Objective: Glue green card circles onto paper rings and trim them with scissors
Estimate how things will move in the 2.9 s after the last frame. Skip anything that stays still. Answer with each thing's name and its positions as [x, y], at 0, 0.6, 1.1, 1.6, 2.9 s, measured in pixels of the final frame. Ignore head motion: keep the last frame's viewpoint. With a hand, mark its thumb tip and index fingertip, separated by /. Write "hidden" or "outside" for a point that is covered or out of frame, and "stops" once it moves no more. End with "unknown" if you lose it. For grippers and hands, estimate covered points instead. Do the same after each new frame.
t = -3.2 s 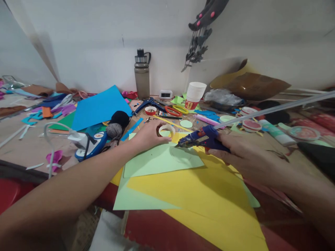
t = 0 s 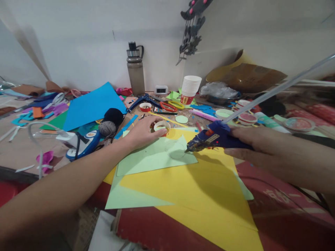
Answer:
blue hot glue gun: hidden hidden [208, 142] [204, 142] [201, 141]

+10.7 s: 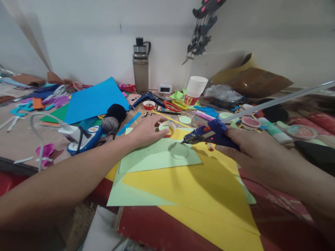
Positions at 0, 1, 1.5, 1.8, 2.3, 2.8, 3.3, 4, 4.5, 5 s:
blue hot glue gun: [213, 132] [203, 137] [205, 140] [209, 137] [239, 109] [234, 111] [233, 112] [231, 113] [231, 113] [233, 111]
red and white paper ring: [166, 128] [166, 127] [166, 128] [166, 127] [165, 126] [169, 122] [180, 146] [180, 146] [183, 146] hidden
left hand: [168, 130]/[171, 123] [168, 130]/[170, 122] [168, 130]/[170, 122] [168, 130]/[170, 122] [170, 131]/[169, 119] [174, 127]/[172, 114] [184, 153]/[183, 134] [183, 154]/[182, 134] [186, 145]/[191, 131] [186, 183]/[201, 147]
right hand: [216, 142]/[225, 146] [205, 144]/[210, 149] [209, 147]/[224, 158] [212, 146]/[229, 155] [228, 115]/[234, 120] [222, 118]/[228, 121] [221, 119]/[229, 124] [220, 121]/[228, 124] [221, 120]/[228, 124] [221, 118]/[229, 122]

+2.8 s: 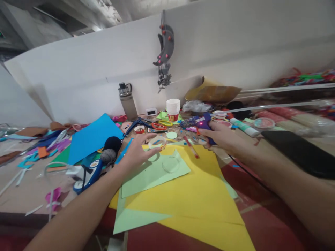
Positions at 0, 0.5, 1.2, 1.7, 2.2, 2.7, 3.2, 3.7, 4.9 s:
red and white paper ring: [157, 144] [170, 162] [170, 163] [171, 162] hidden hidden hidden hidden hidden
left hand: [161, 148]/[158, 136] [173, 168]/[171, 151] [173, 169]/[171, 151] [172, 161]/[175, 148] [179, 195]/[185, 159] [179, 203]/[185, 160] [180, 204]/[184, 160] stops

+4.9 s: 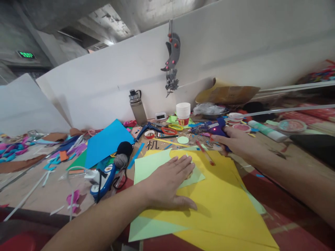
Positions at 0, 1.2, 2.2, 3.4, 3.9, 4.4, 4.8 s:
left hand: [198, 214]/[196, 165] [198, 211]/[197, 165] [199, 212]/[197, 166] [198, 212]/[197, 166] [198, 213]/[196, 166] [197, 212]/[197, 165] [195, 205]/[196, 165]

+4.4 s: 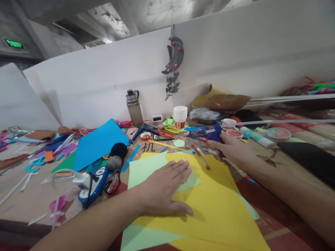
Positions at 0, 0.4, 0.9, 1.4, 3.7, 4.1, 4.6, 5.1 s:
blue hot glue gun: [214, 133] [212, 134] [213, 133] [214, 133] [248, 150] [250, 155] stops
left hand: [194, 219]/[194, 170] [192, 212]/[193, 169] [191, 211]/[193, 168] [191, 203]/[190, 166] [185, 184]/[181, 160] [184, 182]/[180, 159] [162, 148]/[163, 147] [158, 164]/[153, 153]
right hand: [207, 141]/[213, 144] [205, 140]/[212, 143] [207, 140]/[210, 141] [207, 140]/[212, 142] [245, 153]/[253, 153] [184, 150]/[185, 157] [185, 150]/[183, 153] [186, 153]/[183, 154]

